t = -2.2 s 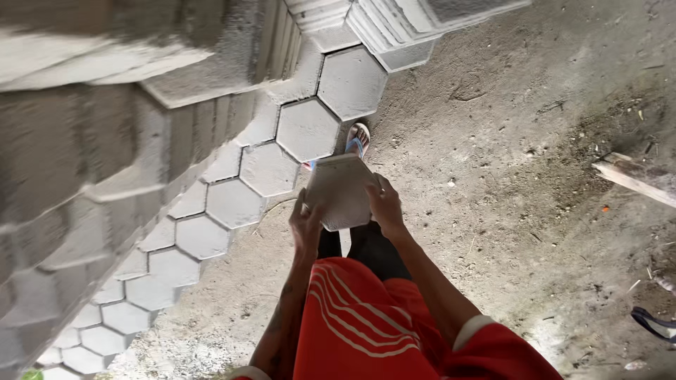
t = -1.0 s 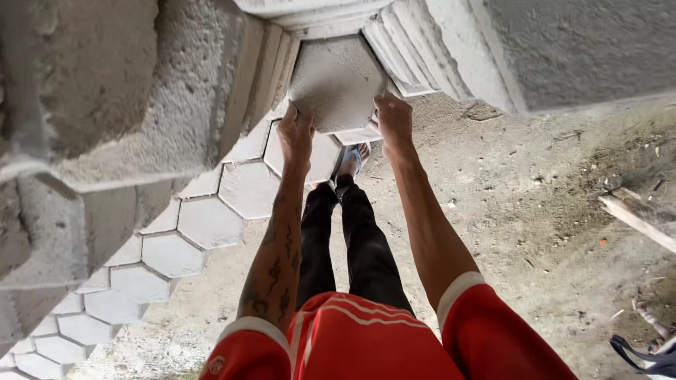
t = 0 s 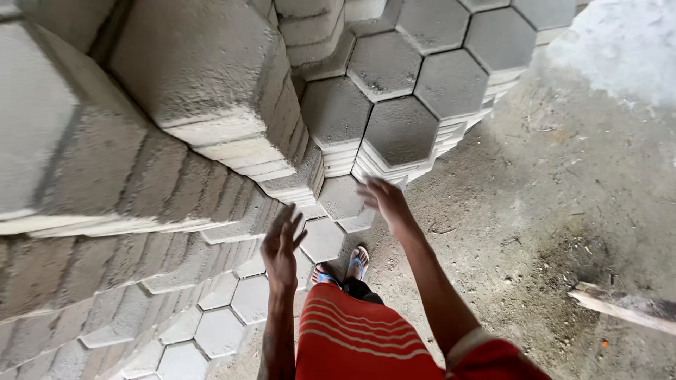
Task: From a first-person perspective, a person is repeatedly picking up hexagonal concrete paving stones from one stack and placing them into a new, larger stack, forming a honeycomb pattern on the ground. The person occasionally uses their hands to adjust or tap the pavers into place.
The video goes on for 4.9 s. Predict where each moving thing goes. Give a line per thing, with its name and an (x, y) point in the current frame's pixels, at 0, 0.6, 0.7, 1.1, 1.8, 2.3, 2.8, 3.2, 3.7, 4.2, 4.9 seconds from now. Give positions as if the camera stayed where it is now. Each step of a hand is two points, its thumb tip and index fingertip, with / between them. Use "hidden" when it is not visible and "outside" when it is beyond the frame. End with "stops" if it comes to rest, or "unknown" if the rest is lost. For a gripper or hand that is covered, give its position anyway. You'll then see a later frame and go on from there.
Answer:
gray hexagonal concrete paver: (193, 53) (199, 77) (199, 81) (234, 82) (236, 93) (270, 98) (306, 126) (374, 215) (355, 226) (347, 203) (345, 191)
left hand: (290, 221)/(289, 205) (238, 224)/(197, 175) (238, 210)/(188, 168) (232, 179)/(172, 161) (231, 143)/(180, 134) (274, 127)/(182, 106) (307, 138)/(249, 131) (355, 214)/(334, 208) (342, 221)/(330, 223) (334, 209)/(318, 208) (333, 201)/(330, 205)

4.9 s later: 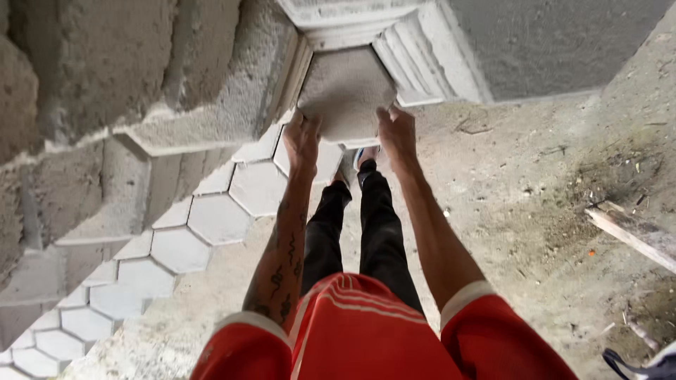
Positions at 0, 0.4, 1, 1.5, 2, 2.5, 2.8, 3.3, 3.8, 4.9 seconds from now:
left hand: (320, 116)/(315, 121) (310, 133)/(299, 123) unknown
right hand: (372, 109)/(384, 106) (381, 148)/(382, 149) unknown

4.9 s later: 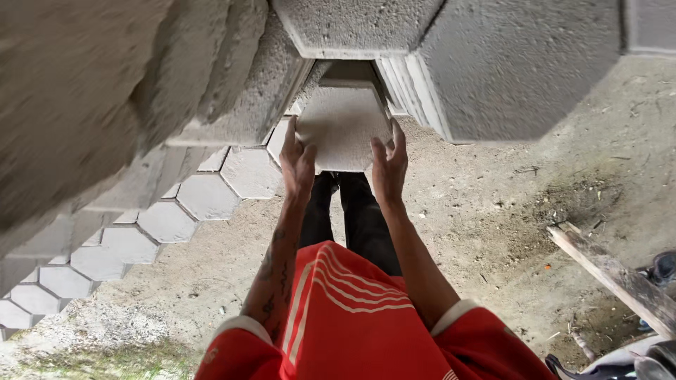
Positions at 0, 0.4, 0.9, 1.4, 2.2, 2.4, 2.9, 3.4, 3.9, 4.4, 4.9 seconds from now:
gray hexagonal concrete paver: (343, 129) (343, 107) (340, 108) (340, 108) (340, 108) (340, 108) (340, 108) (340, 108) (340, 108) hidden hidden
gray hexagonal concrete paver: outside outside outside outside (110, 13) (116, 10) (183, 109) (352, 212) (347, 144) (346, 117) (327, 141)
left hand: (310, 152)/(291, 119) (317, 127)/(315, 131) (309, 141)/(294, 122) (155, 332)/(182, 254) unknown

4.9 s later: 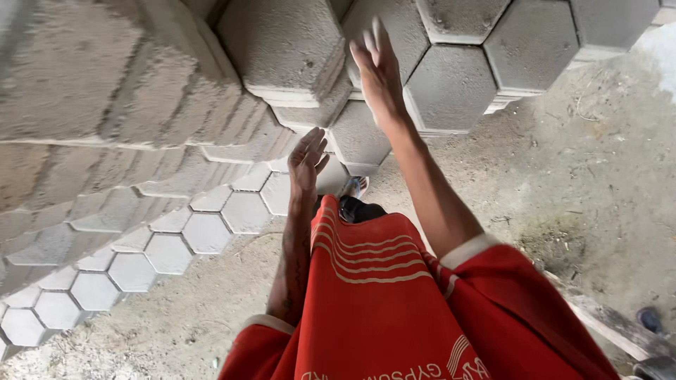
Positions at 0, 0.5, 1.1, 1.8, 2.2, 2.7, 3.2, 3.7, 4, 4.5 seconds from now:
gray hexagonal concrete paver: (280, 37) (298, 75) (316, 84) (391, 154) (382, 148) (379, 128) (365, 149) stops
gray hexagonal concrete paver: hidden (302, 71) (302, 71) (302, 71) (302, 71) (302, 71) (302, 71) (308, 99) (313, 100) (322, 118)
left hand: (317, 144)/(319, 129) (283, 128)/(248, 107) (293, 102)/(286, 121) (363, 181)/(338, 170) (351, 173)/(341, 165) (356, 151)/(341, 142) (308, 156)/(315, 147) (290, 140)/(276, 128) (280, 128)/(281, 118) (292, 152)/(295, 149)
right hand: (354, 44)/(380, 14) (347, 130)/(341, 136) (352, 93)/(378, 64) (407, 176)/(421, 145) (393, 168)/(413, 141) (395, 145)/(402, 143) (343, 49)/(362, 22) (345, 131)/(353, 128) (344, 107)/(363, 96) (360, 113)/(370, 99)

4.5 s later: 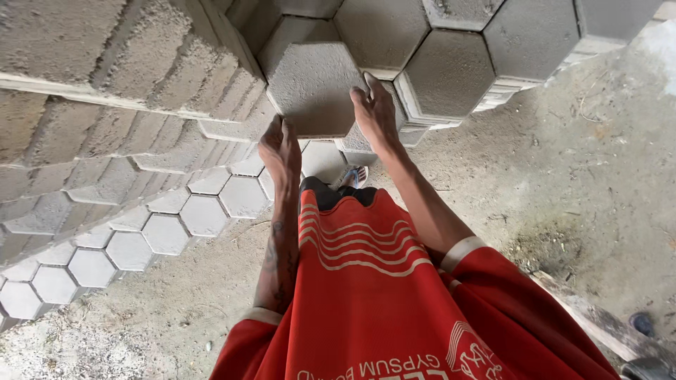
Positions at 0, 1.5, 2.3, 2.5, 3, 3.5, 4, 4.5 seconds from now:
gray hexagonal concrete paver: (316, 90) (372, 114) stops
left hand: (285, 125)/(289, 124) (346, 127)/(342, 130) (375, 137)/(355, 109) (424, 103)/(402, 76) (466, 80)/(442, 60) (467, 73)/(437, 48) outside outside
right hand: (353, 85)/(365, 74) (403, 119)/(403, 126) (431, 119)/(435, 109) (501, 78)/(501, 60) (559, 58)/(542, 51) (550, 48)/(550, 19) outside outside

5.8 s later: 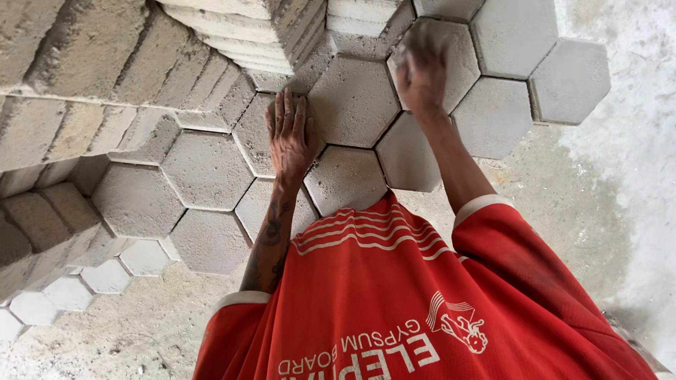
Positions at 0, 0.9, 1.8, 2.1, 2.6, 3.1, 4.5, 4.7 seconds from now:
left hand: (310, 119)/(302, 97) (308, 116)/(299, 95) (274, 146)/(259, 122) (271, 144)/(257, 121) (270, 145)/(256, 122) (269, 144)/(256, 122) (253, 218)/(248, 204) (247, 231)/(236, 216)
right hand: (401, 52)/(408, 28) (358, 73)/(352, 65) (330, 81)/(314, 65) (314, 83)/(300, 73) (313, 75)/(298, 57) (297, 103)/(302, 73) (317, 154)/(318, 129) (286, 192)/(286, 163)

